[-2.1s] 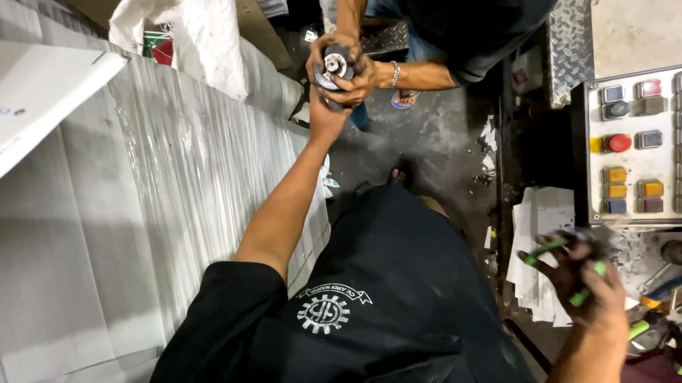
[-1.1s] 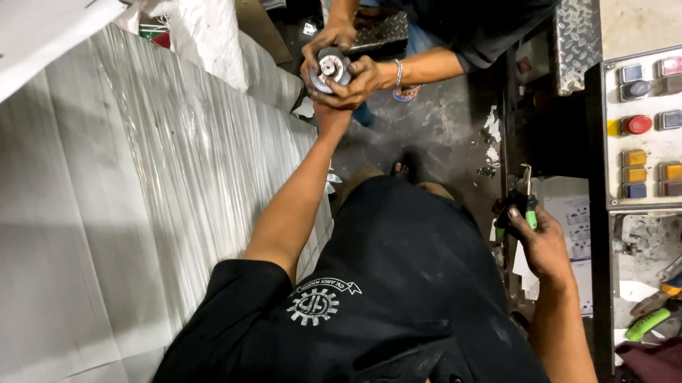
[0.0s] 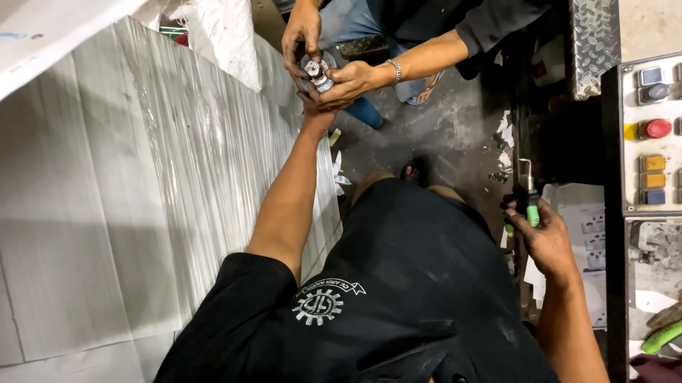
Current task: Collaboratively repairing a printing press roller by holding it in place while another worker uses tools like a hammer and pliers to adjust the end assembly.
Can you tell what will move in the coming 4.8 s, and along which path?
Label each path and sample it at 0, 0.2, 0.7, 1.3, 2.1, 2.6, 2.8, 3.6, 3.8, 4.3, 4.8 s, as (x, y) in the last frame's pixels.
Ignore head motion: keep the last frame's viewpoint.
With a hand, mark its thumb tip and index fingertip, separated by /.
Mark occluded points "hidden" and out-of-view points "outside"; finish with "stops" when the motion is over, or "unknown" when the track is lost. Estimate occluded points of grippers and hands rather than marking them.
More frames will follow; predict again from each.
green-handled snap ring pliers: (524, 202) (529, 198) (505, 188) (427, 73) (407, 63) (409, 61) (410, 65) (401, 62) (392, 54) (379, 50) (380, 50)
blue press roller with metal end: (320, 79) (317, 79) (321, 83) (323, 84) (332, 70) (332, 69) (335, 63) stops
left hand: (342, 93)/(332, 75) (339, 94)/(328, 76) (343, 95)/(335, 78) (346, 85)/(327, 74) (317, 72)/(332, 62) (315, 72)/(334, 59) (315, 72)/(336, 59) (318, 70)/(339, 58) (316, 68)/(336, 57) (331, 77)/(337, 66) (358, 84)/(331, 63)
right hand: (510, 212)/(512, 206) (512, 215)/(514, 202) (494, 204)/(502, 183) (454, 91)/(437, 78) (425, 87)/(415, 69) (417, 88)/(410, 66) (418, 89)/(415, 70) (420, 83)/(414, 67) (406, 81)/(404, 58) (396, 71)/(392, 52) (397, 72)/(395, 54)

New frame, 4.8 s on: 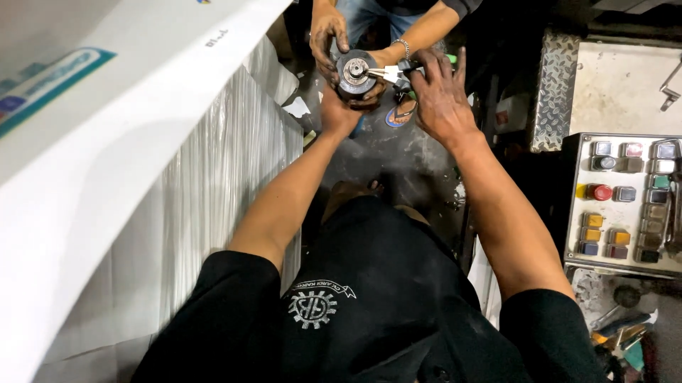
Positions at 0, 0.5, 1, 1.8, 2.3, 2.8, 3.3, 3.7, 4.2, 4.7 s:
green-handled snap ring pliers: (405, 73) (403, 80) (402, 79) (407, 79) (403, 80) (402, 79) (403, 77) (402, 82) stops
left hand: (372, 99)/(350, 72) (335, 77)/(352, 72) (347, 83)/(353, 71) (370, 97)/(351, 73) (372, 96)/(349, 68) (331, 73)/(352, 62) (376, 92)/(349, 62) (360, 88)/(350, 67) (374, 99)/(345, 68) (373, 99)/(343, 69)
right hand: (415, 97)/(417, 81) (414, 101)/(415, 88) (412, 100)/(415, 86) (419, 96)/(418, 69) (421, 99)/(399, 63) (419, 101)/(398, 64) (426, 94)/(392, 59) (422, 98)/(389, 62) (418, 103)/(386, 66) (419, 115)/(387, 66)

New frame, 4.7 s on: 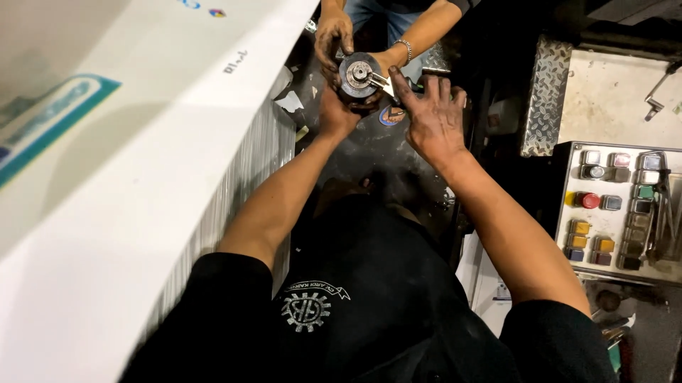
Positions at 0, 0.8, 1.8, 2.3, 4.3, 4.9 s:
green-handled snap ring pliers: (403, 90) (402, 92) (411, 99) (521, 138) hidden hidden
blue press roller with metal end: (359, 79) (360, 80) (372, 83) (287, 70) (372, 52) (379, 46)
left hand: (375, 101)/(346, 69) (375, 100)/(345, 69) (391, 105)/(358, 68) (275, 73)/(294, 60) (387, 87)/(372, 53) (390, 85)/(377, 46)
right hand: (421, 120)/(392, 70) (420, 115)/(395, 70) (425, 119)/(409, 70) (504, 173)/(541, 116) unknown

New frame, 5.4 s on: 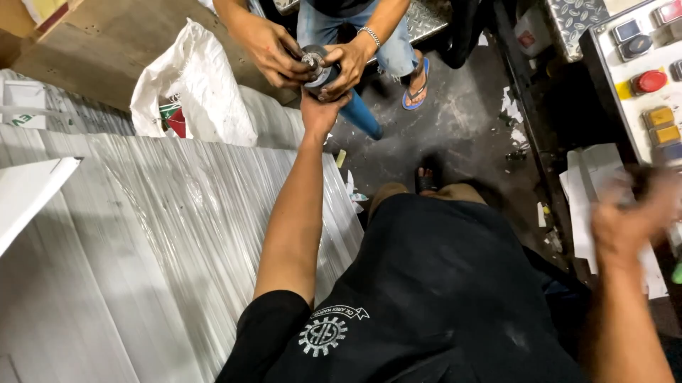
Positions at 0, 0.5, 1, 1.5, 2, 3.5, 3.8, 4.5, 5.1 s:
blue press roller with metal end: (321, 74) (319, 75) (316, 70) (311, 77) (314, 75) (314, 86) (316, 87) (309, 89) (329, 83)
left hand: (348, 93)/(317, 74) (334, 96)/(320, 86) (309, 104)/(308, 109) (314, 93)/(315, 81) (325, 93)/(328, 84) (342, 108)/(328, 82) (343, 118)/(320, 93) (327, 107)/(312, 86) (351, 108)/(338, 88)
right hand: (626, 193)/(628, 180) (317, 106)/(311, 64) (313, 106)/(307, 61) (322, 96)/(307, 70) (325, 91)/(310, 69) (539, 163)/(562, 166) (472, 170)/(463, 136) outside (681, 186)/outside

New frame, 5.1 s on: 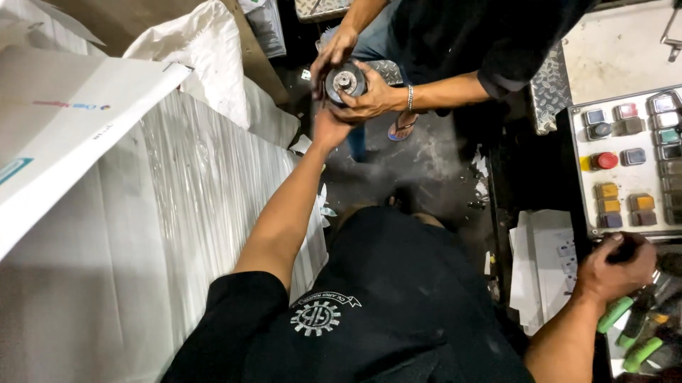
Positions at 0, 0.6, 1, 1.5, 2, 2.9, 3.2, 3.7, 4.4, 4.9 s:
blue press roller with metal end: (346, 88) (355, 116) (355, 116) (363, 118) (358, 103) (361, 86) (361, 86) (361, 86) (341, 116) (340, 114)
left hand: (359, 117)/(353, 95) (336, 184)/(321, 166) (332, 183)/(318, 159) (371, 149)/(351, 115) (366, 139)/(351, 116) (353, 157)/(328, 132) (341, 167)/(319, 144) (339, 164)/(320, 143) (365, 139)/(352, 125) (364, 137)/(354, 119)
right hand: (617, 249)/(622, 244) (613, 243)/(620, 238) (614, 244)/(619, 240) (614, 243)/(619, 239) (613, 242)/(619, 237) (614, 242)/(621, 235) (615, 241)/(621, 234) (615, 243)/(621, 234) (622, 247)/(625, 238) (625, 242)/(634, 236)

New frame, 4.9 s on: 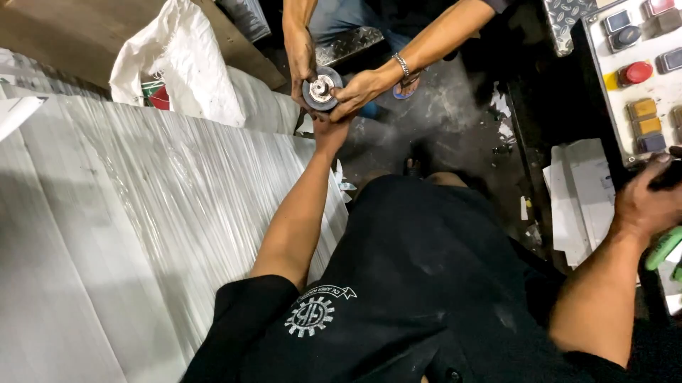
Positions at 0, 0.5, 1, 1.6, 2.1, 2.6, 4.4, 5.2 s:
blue press roller with metal end: (323, 91) (320, 92) (319, 84) (322, 78) (319, 80) (328, 83) (348, 72) (343, 58)
left hand: (355, 110)/(340, 94) (355, 108)/(338, 89) (352, 103)/(329, 85) (356, 100)/(340, 75) (313, 92)/(324, 82) (342, 80)/(323, 59) (319, 59)/(330, 46) (353, 74)/(345, 51)
right hand: (663, 168)/(674, 159) (662, 169)/(662, 165) (660, 169)/(662, 166) (660, 171)/(664, 162) (665, 166)/(673, 155) (655, 166)/(662, 153) unknown

